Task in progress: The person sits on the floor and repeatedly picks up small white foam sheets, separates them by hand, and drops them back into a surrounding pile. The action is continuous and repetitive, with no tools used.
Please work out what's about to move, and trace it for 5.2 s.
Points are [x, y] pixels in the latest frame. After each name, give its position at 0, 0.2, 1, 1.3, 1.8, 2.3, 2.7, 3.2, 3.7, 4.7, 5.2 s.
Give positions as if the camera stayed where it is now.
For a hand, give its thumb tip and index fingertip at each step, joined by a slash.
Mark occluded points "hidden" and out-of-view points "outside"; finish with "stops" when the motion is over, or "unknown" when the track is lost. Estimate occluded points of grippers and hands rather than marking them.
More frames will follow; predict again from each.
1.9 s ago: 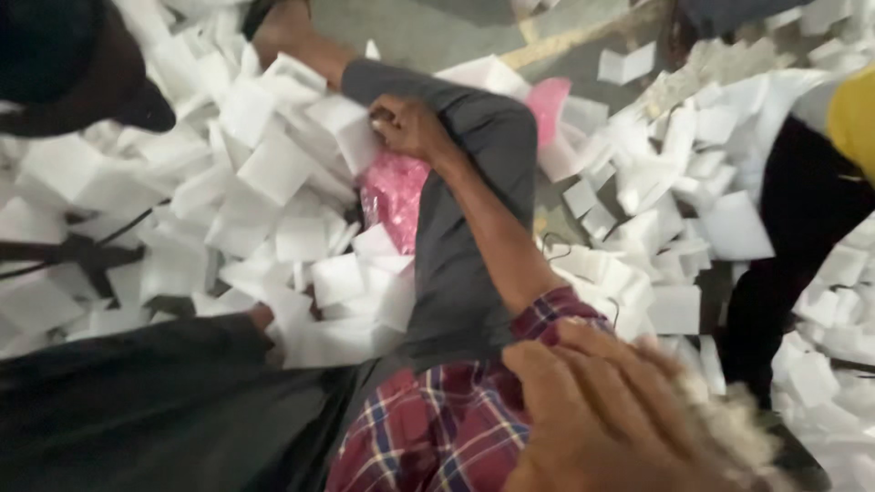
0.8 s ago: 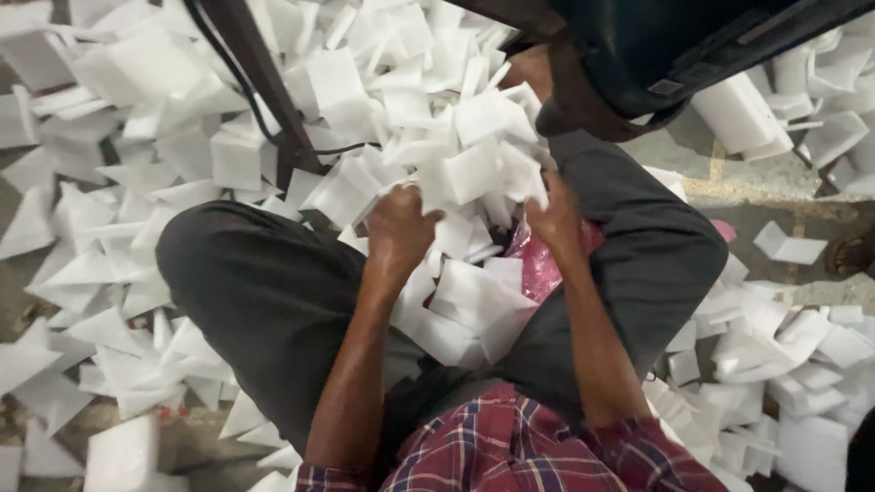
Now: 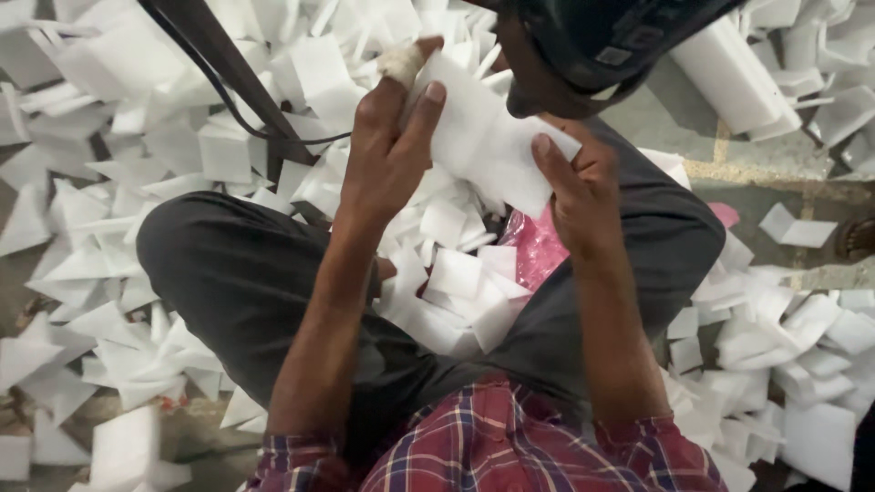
folded white foam piece: [489, 139] [496, 153] [510, 247] [514, 268] [517, 279] [520, 276] [521, 263] [570, 149] [569, 150] [554, 149] [554, 150]
left hand: [433, 94]/[433, 48] [460, 121]/[451, 88] [483, 278]/[476, 242] [511, 296]/[506, 230] [507, 311]/[506, 253] [508, 315]/[511, 222] [511, 287]/[512, 244] [429, 202]/[416, 176] [436, 189]/[426, 171] [378, 185]/[366, 177] [429, 197]/[428, 181]
right hand: [536, 141]/[523, 139] [513, 152]/[510, 147] [553, 224]/[532, 224] [566, 236]/[535, 235] [551, 244]/[524, 249] [663, 295]/[646, 225] [543, 305]/[534, 282] [592, 154]/[609, 116] [590, 159]/[603, 124] [576, 153]/[580, 123] [581, 154]/[583, 126]

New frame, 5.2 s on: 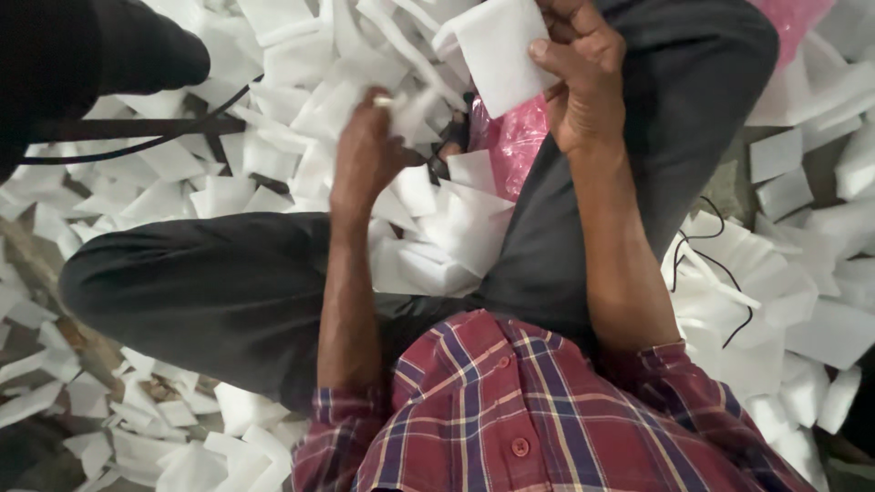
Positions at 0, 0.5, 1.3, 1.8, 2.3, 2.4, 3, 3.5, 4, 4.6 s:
folded white foam piece: [500, 53] [500, 56] [505, 57] [503, 62] [499, 71] [496, 73] [482, 82] [501, 90] [493, 147] [470, 205]
white foam triangle: hidden hidden hidden hidden hidden hidden hidden hidden [387, 157] [420, 158]
left hand: [399, 142]/[391, 125] [421, 137]/[432, 121] [266, 162]/[229, 145] [344, 116]/[317, 120] [329, 93]/[321, 105] [248, 26]/[243, 18] [368, 136]/[364, 103] [377, 238]/[371, 239] [412, 181]/[399, 155] [432, 198]/[390, 148]
right hand: [538, 48]/outside [534, 54]/[529, 5] [539, 57]/outside [532, 61]/[535, 7] [528, 71]/[530, 18] [523, 74]/[523, 18] [506, 78]/[503, 26] [531, 83]/[521, 22] [511, 148]/[528, 75] [464, 198]/[446, 159]

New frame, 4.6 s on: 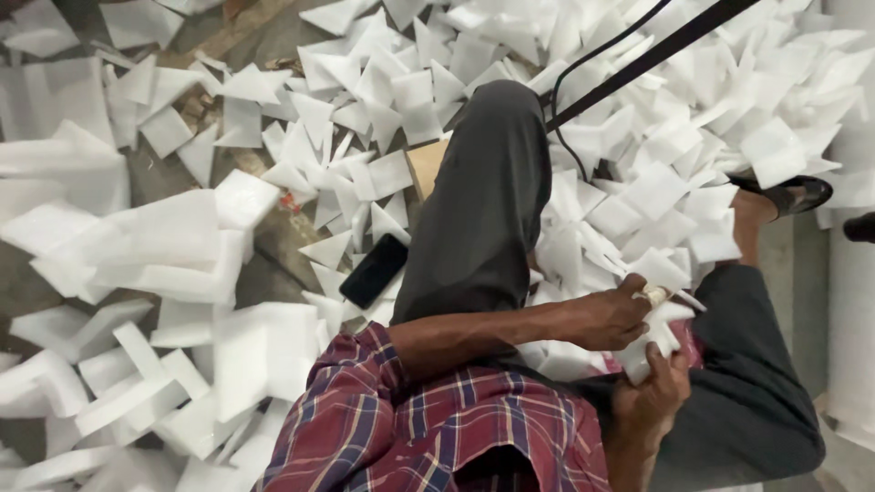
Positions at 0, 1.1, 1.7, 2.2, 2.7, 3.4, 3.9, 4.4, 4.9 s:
folded white foam piece: [645, 354] [605, 354] [624, 332] [644, 326] [679, 343] [686, 340] [692, 356] [679, 348] [672, 353]
white foam triangle: [670, 312] [667, 330] [684, 311] [710, 313] [753, 332] [753, 331] [761, 349] [736, 338] [730, 342]
handful of white foam scraps: hidden [286, 142] [310, 132] [275, 126] [580, 225] [584, 230] hidden hidden hidden
left hand: [648, 330]/[674, 292] [404, 174]/[333, 129] [334, 151]/[306, 121] [303, 135]/[249, 109] [597, 249]/[592, 192] [594, 268]/[580, 216] [387, 99]/[320, 45] [389, 121]/[350, 48] [357, 74]/[316, 47]
right hand: [655, 350]/[665, 324] [641, 339]/[641, 326] [676, 323]/[672, 303] [702, 323]/[689, 309] [727, 332]/[694, 316] [746, 344]/[732, 321] [755, 357]/[740, 338] [734, 348]/[723, 332] [723, 348]/[717, 332]

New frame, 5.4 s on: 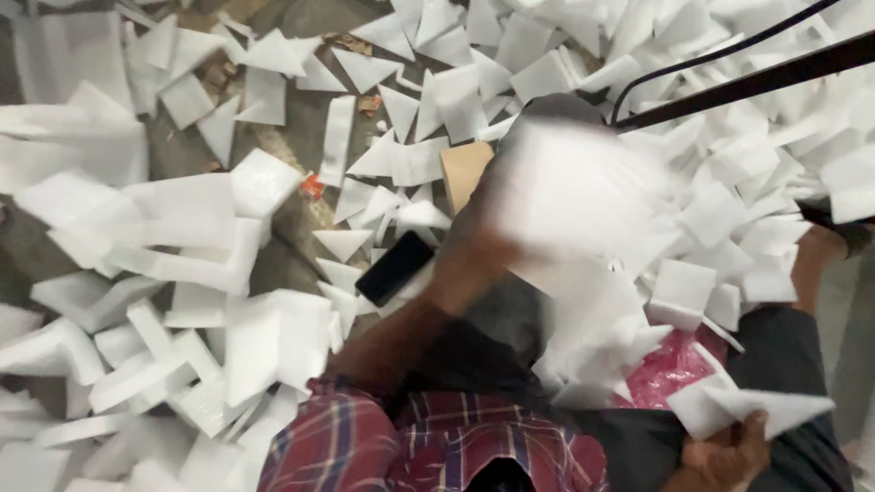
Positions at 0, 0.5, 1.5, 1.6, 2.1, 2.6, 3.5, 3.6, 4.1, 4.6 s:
folded white foam piece: [701, 403] [710, 388] [699, 399] [695, 398] [697, 397] [731, 404] [709, 397] [703, 392] [727, 420] [703, 344]
white foam triangle: [772, 410] [785, 392] [766, 396] [761, 396] [768, 398] [805, 421] [765, 402] [760, 396] [787, 432] [753, 329]
handful of white foam scraps: [581, 191] [669, 299] hidden hidden hidden hidden hidden hidden hidden hidden
handful of white foam scraps: [271, 57] [271, 57] [306, 62] [303, 60] [383, 110] hidden hidden hidden hidden hidden
left hand: [629, 255]/[613, 200] [656, 364]/[670, 309] [295, 86]/[274, 47] [286, 81]/[272, 51] [396, 126]/[383, 103] [613, 309]/[626, 270] [378, 170]/[353, 154] [374, 170]/[348, 155] [385, 138]/[354, 121] [651, 270]/[627, 241]
right hand: [756, 415]/[756, 397] [747, 411]/[767, 397] [747, 406]/[760, 390] [744, 404]/[748, 394] [754, 403]/[747, 391] [780, 438]/[784, 420] [749, 409]/[748, 397] [744, 404]/[742, 393] [771, 437]/[773, 426] [730, 343]/[730, 331]

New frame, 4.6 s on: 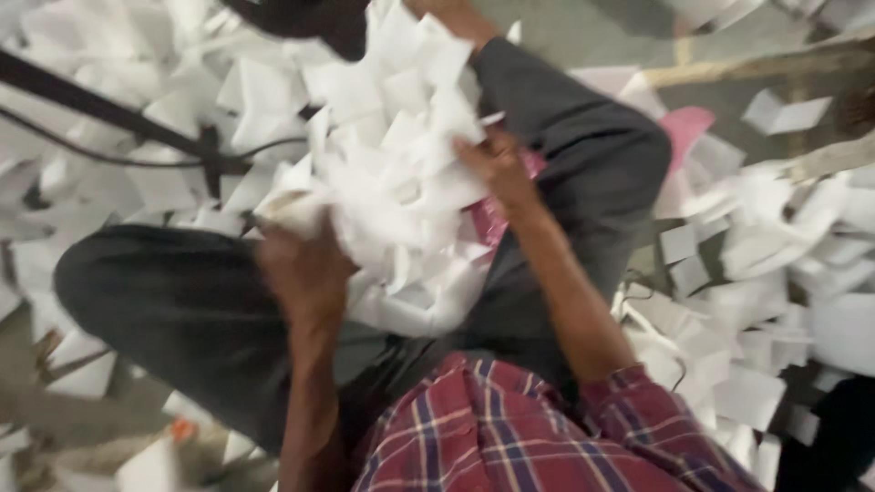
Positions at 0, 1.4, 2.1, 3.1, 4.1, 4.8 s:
folded white foam piece: [451, 171] [508, 175] [489, 182] [508, 194] [487, 214] [482, 214]
white foam triangle: [455, 120] [520, 118] hidden hidden hidden hidden
small white foam sheet: hidden [422, 189] [405, 180] [403, 171] [446, 215] [442, 209]
left hand: [324, 211]/[291, 217] [421, 188]/[406, 161] [411, 188]/[401, 170] [404, 181]/[376, 165] [451, 227]/[444, 206] [444, 220]/[428, 170]
right hand: [457, 149]/[452, 139] [530, 138]/[519, 129] [479, 190]/[481, 166] [502, 188]/[506, 179] [506, 211]/[520, 159] [488, 218]/[503, 160]

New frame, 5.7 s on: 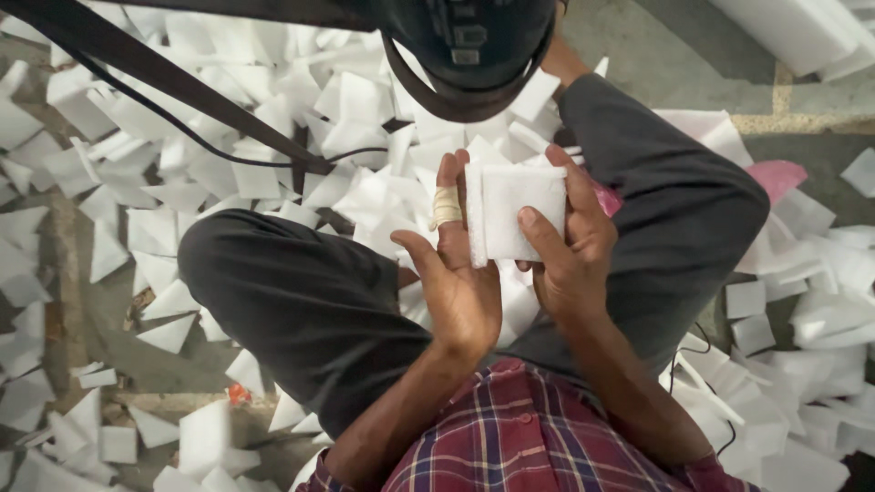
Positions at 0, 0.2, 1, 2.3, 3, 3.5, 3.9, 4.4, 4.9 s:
folded white foam piece: [520, 213] [519, 180] [499, 213] [534, 243] [530, 226] [540, 246] [540, 245] [527, 252] [515, 243]
small white foam sheet: [474, 216] [475, 186] hidden [485, 238] [478, 207] [492, 219] [497, 232] [484, 242] [477, 247]
left hand: [390, 234]/[454, 163] [394, 212]/[465, 153] [438, 218]/[455, 169] [407, 254]/[459, 185] [484, 257]/[474, 185] [491, 256]/[480, 197] [500, 261]/[487, 202] [492, 279]/[489, 261] [411, 257]/[470, 195]
right hand: [527, 214]/[548, 155] [528, 181]/[542, 121] [495, 211]/[516, 163] [550, 277]/[578, 188] [548, 297]/[547, 247] [548, 254]/[562, 200] [551, 247]/[556, 202] [535, 252]/[540, 210] [527, 237]/[515, 199]

